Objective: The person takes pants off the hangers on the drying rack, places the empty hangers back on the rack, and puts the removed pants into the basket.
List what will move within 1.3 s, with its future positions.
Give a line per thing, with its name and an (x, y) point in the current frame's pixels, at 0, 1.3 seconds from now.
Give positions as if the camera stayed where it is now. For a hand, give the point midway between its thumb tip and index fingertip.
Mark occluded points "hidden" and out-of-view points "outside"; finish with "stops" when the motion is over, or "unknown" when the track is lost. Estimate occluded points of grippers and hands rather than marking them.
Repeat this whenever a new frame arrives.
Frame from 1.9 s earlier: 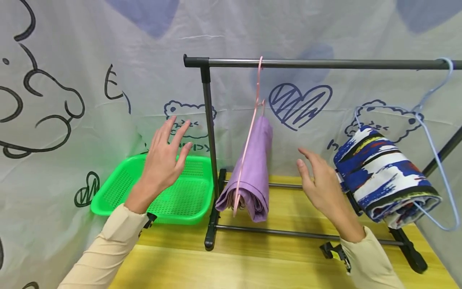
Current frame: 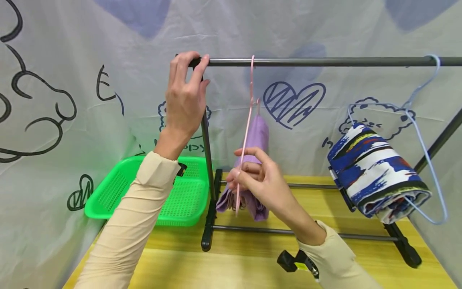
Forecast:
pink wire hanger: (251, 108) (265, 106)
folded purple pants: (252, 157) (258, 165)
left hand: (210, 71) (209, 62)
right hand: (233, 163) (295, 160)

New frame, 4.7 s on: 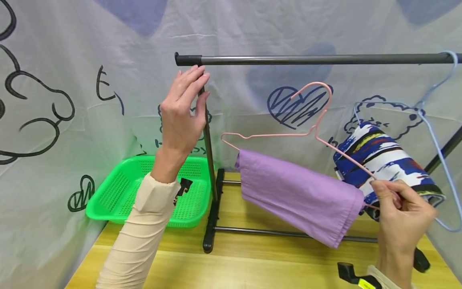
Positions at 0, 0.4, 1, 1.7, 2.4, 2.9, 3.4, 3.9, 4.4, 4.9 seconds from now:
pink wire hanger: (316, 133) (313, 134) (288, 144) (260, 155) (242, 164) (243, 161) (245, 151) (232, 153) (225, 157) (226, 152)
folded purple pants: (299, 195) (298, 198) (282, 206) (268, 209) (261, 217) (256, 213) (252, 210) (252, 211) (247, 208) (247, 209)
left hand: (207, 85) (217, 124) (220, 173) (235, 189) (242, 196) (239, 196) (232, 189) stops
right hand: (367, 179) (368, 179) (350, 179) (324, 179) (314, 183) (311, 183) (308, 183) (298, 186) (288, 187) (285, 185)

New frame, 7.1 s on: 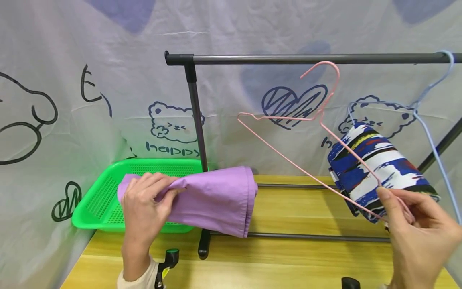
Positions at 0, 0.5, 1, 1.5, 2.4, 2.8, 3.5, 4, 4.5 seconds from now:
pink wire hanger: (320, 119) (335, 98) (321, 106) stops
folded purple pants: (195, 199) (196, 199) (195, 199) (199, 201) (211, 203) (214, 205) (219, 210) (218, 211) (216, 206)
left hand: (180, 182) (181, 182) (182, 181) (186, 181) (198, 183) (202, 185) (208, 187) stops
right hand: (377, 188) (374, 179) (361, 176) (364, 175) (306, 177) (282, 183) (245, 199) (242, 200) (244, 195)

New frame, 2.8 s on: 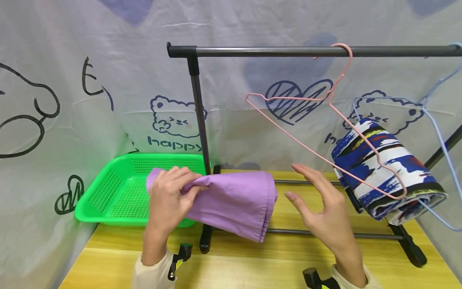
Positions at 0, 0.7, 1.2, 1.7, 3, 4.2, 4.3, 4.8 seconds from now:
folded purple pants: (217, 201) (222, 206) (220, 207) (218, 202) (158, 180) (159, 177) (160, 181) (158, 195)
left hand: (204, 181) (210, 183) (211, 184) (211, 185) (140, 176) (143, 183) (144, 188) (144, 200)
right hand: (286, 179) (247, 195) (245, 197) (247, 191) (183, 174) (166, 176) (167, 181) (172, 203)

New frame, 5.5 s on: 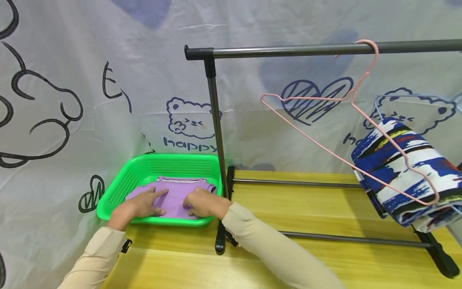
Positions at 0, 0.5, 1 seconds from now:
left hand: (169, 198) (169, 200) (181, 189)
right hand: (187, 208) (193, 206) (208, 189)

